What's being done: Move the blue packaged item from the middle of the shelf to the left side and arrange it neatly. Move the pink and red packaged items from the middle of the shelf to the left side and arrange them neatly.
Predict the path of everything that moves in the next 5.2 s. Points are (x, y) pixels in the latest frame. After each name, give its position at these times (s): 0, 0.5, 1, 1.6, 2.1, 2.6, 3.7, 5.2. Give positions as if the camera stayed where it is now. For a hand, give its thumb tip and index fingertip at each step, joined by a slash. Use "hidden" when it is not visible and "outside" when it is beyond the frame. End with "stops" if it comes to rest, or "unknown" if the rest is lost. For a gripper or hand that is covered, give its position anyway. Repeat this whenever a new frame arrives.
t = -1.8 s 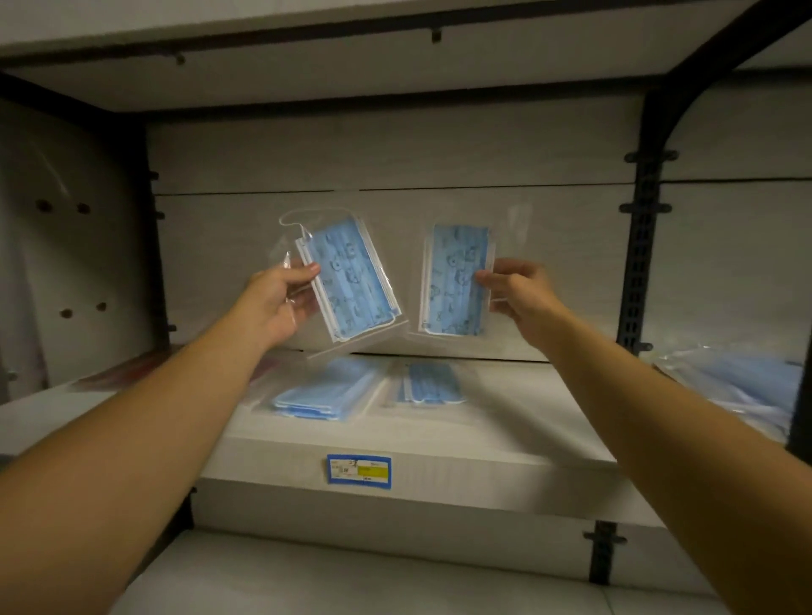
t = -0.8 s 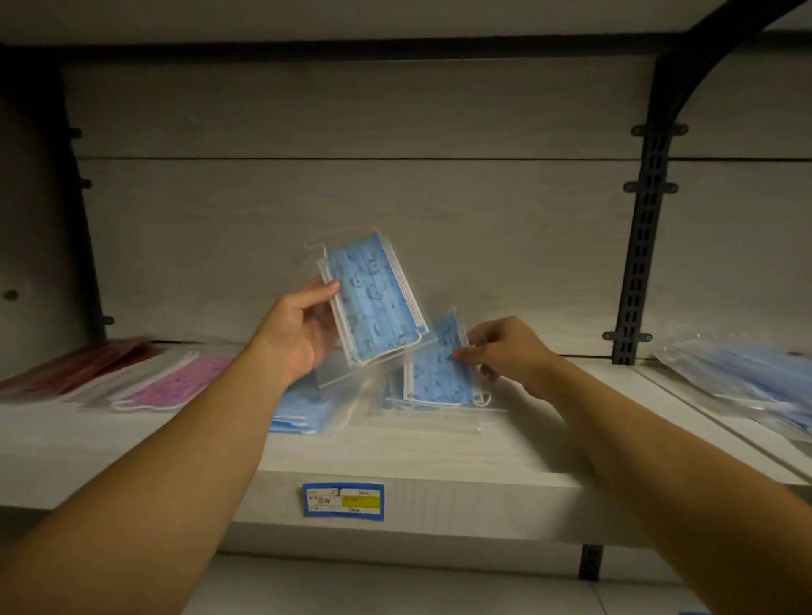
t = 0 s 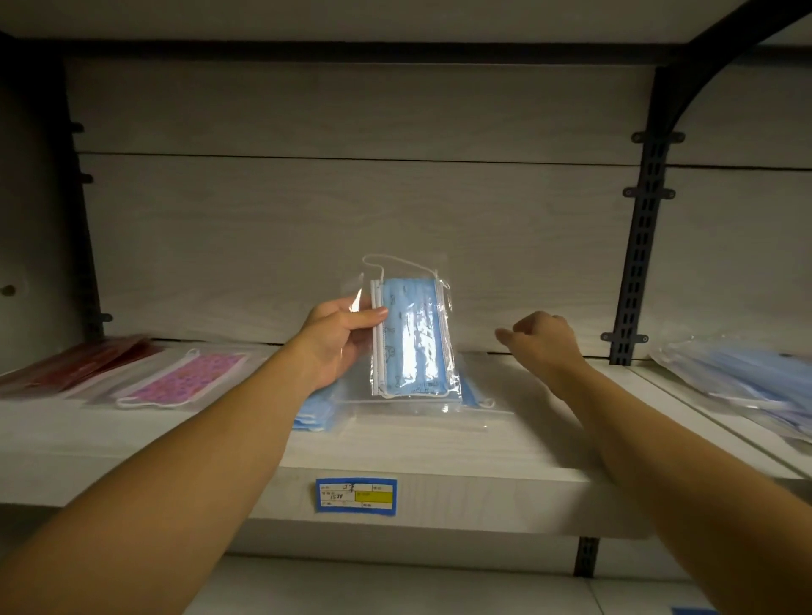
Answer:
blue patterned mask in clear bag: (412, 337) (432, 378) (451, 385) (451, 385) (451, 385) (451, 385) (451, 385) hidden
left hand: (386, 321)/(387, 311) (414, 362)/(385, 327) (406, 351)/(387, 328) (367, 352)/(361, 353) (401, 383)/(389, 368) (512, 475)/(494, 443) outside outside
right hand: (497, 332)/(513, 343) (528, 351)/(534, 354) (510, 346)/(515, 336) (491, 364)/(491, 336) (553, 425)/(548, 385) outside outside outside

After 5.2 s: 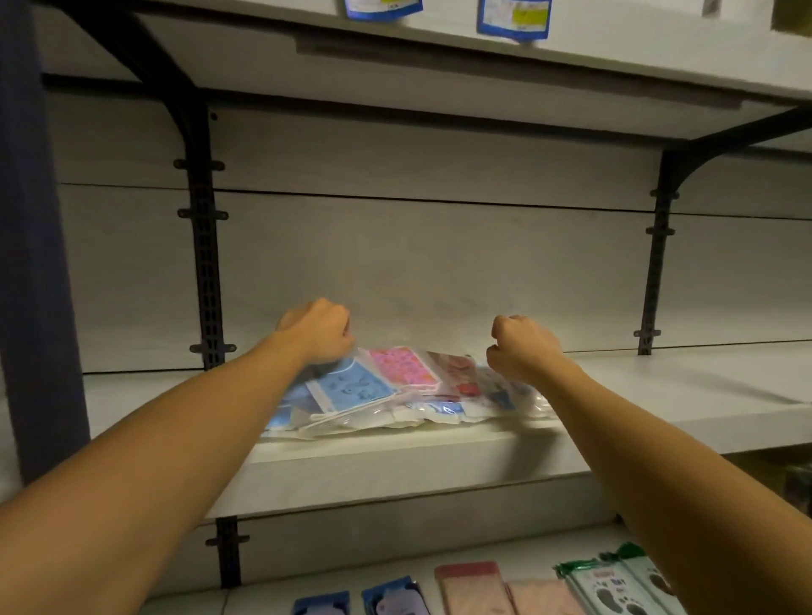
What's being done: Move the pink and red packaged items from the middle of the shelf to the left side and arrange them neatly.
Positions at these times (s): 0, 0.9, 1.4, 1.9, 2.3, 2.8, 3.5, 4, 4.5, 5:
pink patterned mask in clear bag: (403, 368) (395, 365) (400, 329) (411, 280) (378, 282) (265, 317) outside hidden hidden hidden
red mask in clear wrapper: (457, 372) (457, 372) (456, 373) (468, 321) (449, 292) (340, 298) (21, 336) outside outside outside
left hand: (346, 336)/(340, 342) (405, 362)/(378, 350) (405, 306)/(387, 289) (412, 263)/(370, 218) (381, 273)/(361, 262) (257, 293)/(246, 283) outside unknown
right hand: (499, 348)/(499, 336) (493, 360)/(507, 365) (451, 374)/(460, 364) (472, 310)/(492, 279) (451, 287)/(459, 280) (331, 283)/(335, 276) (58, 300)/(61, 287) outside outside outside

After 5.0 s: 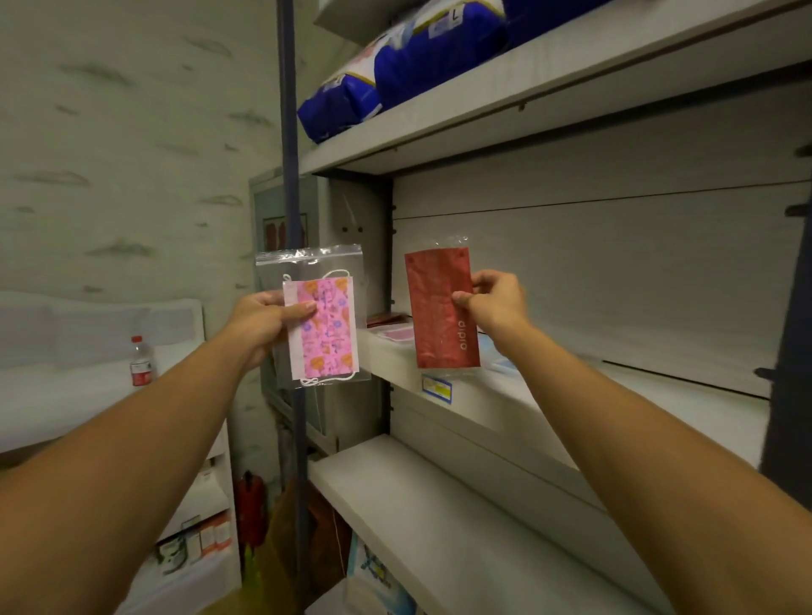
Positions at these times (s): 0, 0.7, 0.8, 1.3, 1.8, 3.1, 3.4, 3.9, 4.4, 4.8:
pink patterned mask in clear bag: (324, 328) (290, 315) (289, 313) (310, 302) (367, 297) (400, 330) stops
red mask in clear wrapper: (443, 308) (401, 303) (401, 302) (424, 285) (463, 283) (494, 304) (478, 292) (423, 300) (401, 328) (411, 327)
left hand: (317, 311)/(312, 307) (282, 310)/(286, 299) (285, 306)/(290, 295) (316, 296)/(321, 287) (373, 291)/(378, 285) (412, 325)/(414, 302) (389, 305)/(393, 297) (347, 291)/(350, 290) stops
right hand: (454, 294)/(459, 291) (390, 288)/(391, 284) (386, 285)/(386, 283) (395, 274)/(394, 269) (433, 271)/(435, 266) (456, 292)/(456, 286) (441, 283)/(440, 276) (393, 288)/(404, 285) (379, 309)/(390, 310) (385, 310)/(397, 306)

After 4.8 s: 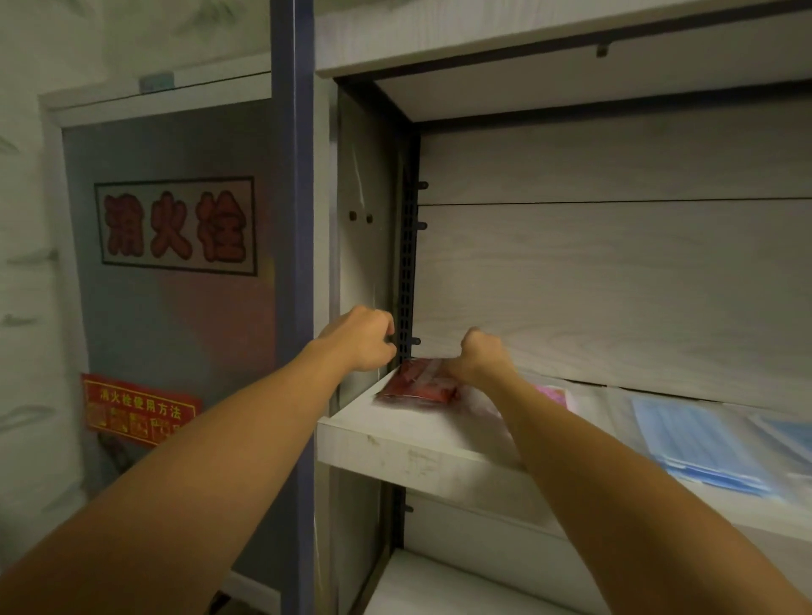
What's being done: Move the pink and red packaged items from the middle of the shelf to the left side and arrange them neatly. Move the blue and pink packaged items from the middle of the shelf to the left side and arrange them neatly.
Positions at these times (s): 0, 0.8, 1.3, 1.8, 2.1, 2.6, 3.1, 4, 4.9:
left hand: (388, 345)/(388, 335) (571, 384)/(572, 376) (792, 440)/(783, 438) outside outside outside outside unknown
right hand: (448, 364)/(465, 354) (683, 412)/(687, 397) outside unknown

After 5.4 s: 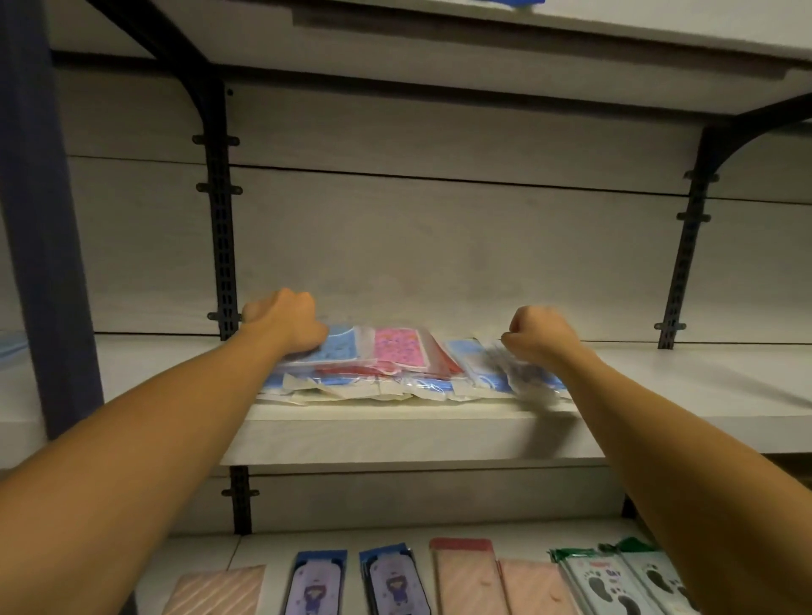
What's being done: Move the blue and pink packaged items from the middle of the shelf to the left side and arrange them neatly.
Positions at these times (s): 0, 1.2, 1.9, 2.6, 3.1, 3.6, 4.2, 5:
blue patterned mask in clear bag: (332, 345) (291, 343) (151, 370) outside hidden outside outside outside
pink patterned mask in clear bag: (400, 347) (400, 347) (362, 293) outside outside outside outside outside
left hand: (319, 326)/(301, 327) (258, 327)/(251, 315) (115, 373)/(109, 349) outside unknown
right hand: (514, 341)/(518, 345) (414, 330)/(424, 330) (375, 287)/(375, 273) outside outside outside outside outside

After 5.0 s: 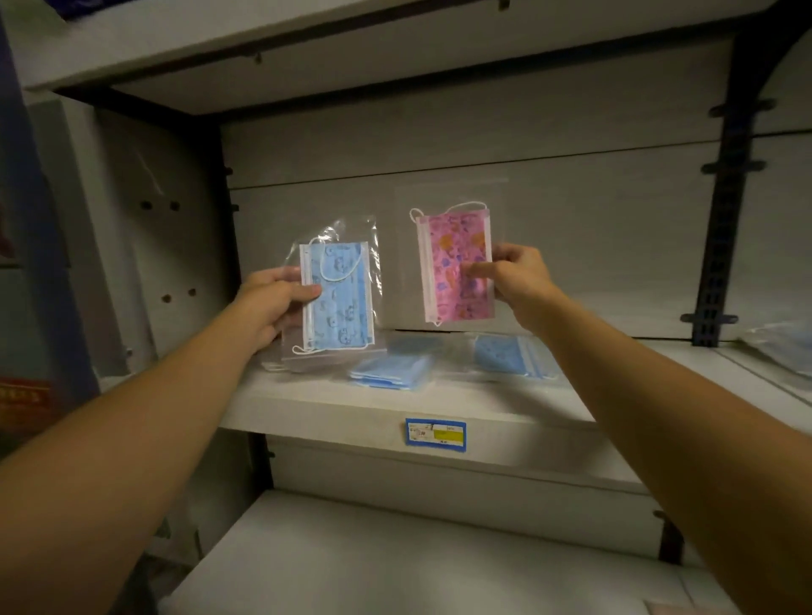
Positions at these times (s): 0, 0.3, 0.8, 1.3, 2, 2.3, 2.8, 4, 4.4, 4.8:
blue patterned mask in clear bag: (337, 295) (405, 302) (504, 346) (507, 357) stops
pink patterned mask in clear bag: (457, 266) (522, 257) (613, 246) (608, 258) (436, 287) (359, 306) (307, 339) (311, 353) stops
left hand: (319, 296)/(317, 280) (392, 302)/(384, 288) (490, 340)/(473, 326) (471, 330)/(452, 314) (291, 338)/(297, 335) (229, 336)/(239, 337) (193, 340)/(206, 335) (391, 343)/(392, 345) (478, 386)/(480, 385) (726, 452)/(709, 444)
right hand: (464, 273)/(469, 265) (526, 270)/(528, 257) (621, 256)/(621, 243) (616, 267)/(613, 254) (441, 297)/(449, 288) (365, 312)/(375, 304) (312, 326)/(337, 313) (522, 380)/(532, 355) (729, 452)/(728, 421) outside

